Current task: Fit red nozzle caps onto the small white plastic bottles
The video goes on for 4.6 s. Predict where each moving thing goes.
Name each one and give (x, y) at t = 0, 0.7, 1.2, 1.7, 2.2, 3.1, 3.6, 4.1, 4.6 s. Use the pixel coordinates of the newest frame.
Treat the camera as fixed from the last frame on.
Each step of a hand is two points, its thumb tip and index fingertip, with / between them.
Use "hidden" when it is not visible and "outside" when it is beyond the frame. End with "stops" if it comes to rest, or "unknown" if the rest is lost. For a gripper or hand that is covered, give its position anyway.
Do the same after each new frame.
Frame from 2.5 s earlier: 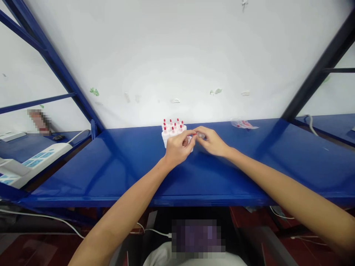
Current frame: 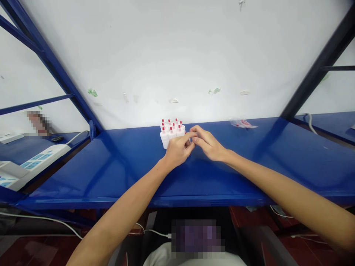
white nozzle lid: hidden (186, 137) (186, 137) (186, 139) (187, 142) (187, 151) stops
left hand: (194, 141)/(198, 137) (188, 130)/(186, 130) (172, 126)/(166, 138) (183, 142)/(183, 137) (186, 142)/(189, 140) (190, 154)/(185, 149) stops
right hand: (192, 137)/(191, 138) (193, 135)/(191, 136) (193, 137)/(190, 139) (187, 146)/(185, 137) (189, 150)/(189, 140) (191, 152)/(192, 152) (189, 151)/(192, 151) (193, 146)/(195, 149) (195, 145)/(190, 145)

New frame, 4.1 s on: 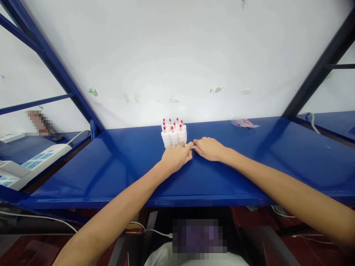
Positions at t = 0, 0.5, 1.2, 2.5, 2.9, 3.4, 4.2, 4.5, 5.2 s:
white nozzle lid: (188, 150) (188, 150) (187, 149) (206, 135) stops
small red cap: hidden hidden hidden hidden hidden hidden (202, 136) (198, 143) hidden
right hand: (195, 146)/(197, 149) (197, 145)/(192, 144) (192, 147)/(194, 149) (191, 148)/(195, 151) (191, 152)/(194, 152) (191, 149)/(192, 149) (203, 137)/(199, 138) (198, 143)/(192, 143) (195, 148)/(193, 147)

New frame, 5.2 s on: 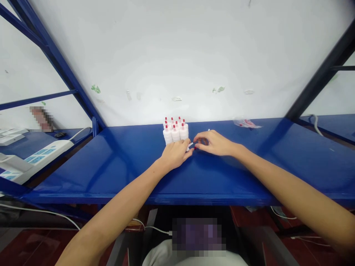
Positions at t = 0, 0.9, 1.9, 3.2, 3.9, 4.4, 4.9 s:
white nozzle lid: (189, 146) (209, 130) stops
white nozzle lid: hidden hidden (186, 150) (188, 148) (193, 136) (208, 129) (208, 129)
small red cap: hidden (188, 144) hidden (198, 146) stops
left hand: (193, 149)/(189, 146) (187, 146)/(189, 148) (189, 151)/(191, 152) (190, 150)/(192, 145) (195, 145)/(193, 132) (191, 148)/(195, 145) (194, 150)/(193, 150)
right hand: (196, 146)/(194, 146) (210, 126)/(212, 128) (189, 147)/(193, 154) (195, 143)/(198, 146) (200, 131)/(201, 136) (211, 125)/(212, 127) (195, 146)/(195, 148)

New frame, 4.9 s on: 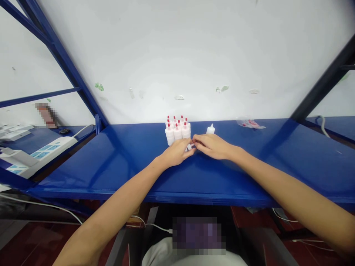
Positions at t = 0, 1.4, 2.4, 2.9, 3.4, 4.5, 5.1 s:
white nozzle lid: (189, 147) (190, 145) (190, 145) (209, 121) (211, 126) stops
small red cap: (194, 145) (208, 135) (204, 146) stops
small red cap: hidden hidden hidden hidden (194, 143) hidden (204, 134)
left hand: (196, 149)/(195, 149) (190, 146)/(189, 147) (196, 148)/(192, 146) (193, 143)/(191, 143) (194, 146)/(193, 146) (196, 152)/(190, 150) (192, 147)/(190, 147)
right hand: (197, 145)/(197, 147) (208, 136)/(203, 137) (200, 141)/(198, 144) (215, 120)/(214, 122) (215, 122)/(214, 123) (194, 148)/(197, 151) (207, 138)/(201, 137)

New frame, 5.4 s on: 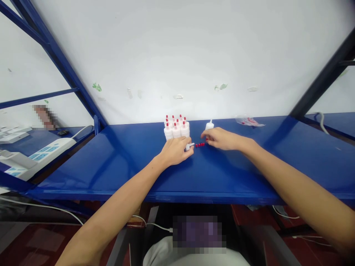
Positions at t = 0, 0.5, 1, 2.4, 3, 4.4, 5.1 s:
white nozzle lid: (189, 146) (192, 144) (216, 117) (211, 123) stops
small red cap: hidden hidden hidden hidden (186, 135) hidden (204, 140)
left hand: (193, 147)/(189, 147) (196, 148)/(194, 144) (194, 147)/(196, 140) (192, 139)/(192, 133) (196, 144)/(192, 144) (193, 146)/(191, 141) (194, 143)/(194, 136)
right hand: (208, 142)/(202, 141) (200, 143)/(201, 144) (220, 114)/(218, 118) (196, 141)/(189, 136) (196, 145)/(200, 147) (197, 140)/(199, 141) (205, 141)/(202, 142)

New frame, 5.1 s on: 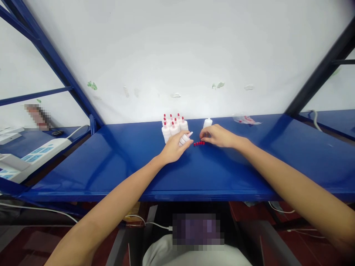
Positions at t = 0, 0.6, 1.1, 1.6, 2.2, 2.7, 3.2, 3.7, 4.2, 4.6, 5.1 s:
white nozzle lid: (186, 137) (190, 141) (199, 130) (214, 131) (214, 131) (214, 131) (214, 131) (214, 131) (214, 131) (214, 131) hidden
white nozzle lid: (183, 140) (186, 144) (186, 143) (187, 144) (187, 145) (189, 146) (188, 145) (187, 143) (218, 117) (214, 128) hidden
small red cap: hidden hidden (190, 139) (191, 140) (199, 139) (204, 138) (204, 140) (203, 141) (203, 142) (203, 142) hidden
left hand: (192, 141)/(191, 135) (195, 145)/(193, 138) (195, 145)/(192, 138) (195, 145)/(189, 145) (192, 145)/(192, 146) (194, 147)/(197, 144) (194, 146)/(195, 143) (194, 146)/(195, 138) (191, 140)/(187, 151) (187, 141)/(188, 144) (193, 143)/(191, 144)
right hand: (203, 139)/(200, 140) (199, 135)/(203, 141) (202, 127)/(204, 133) (215, 128)/(218, 130) (190, 142)/(194, 147) (204, 135)/(207, 140) (204, 137)/(206, 143) (194, 139)/(197, 143) (224, 114)/(222, 119) (218, 122)/(218, 126) (198, 134)/(200, 137)

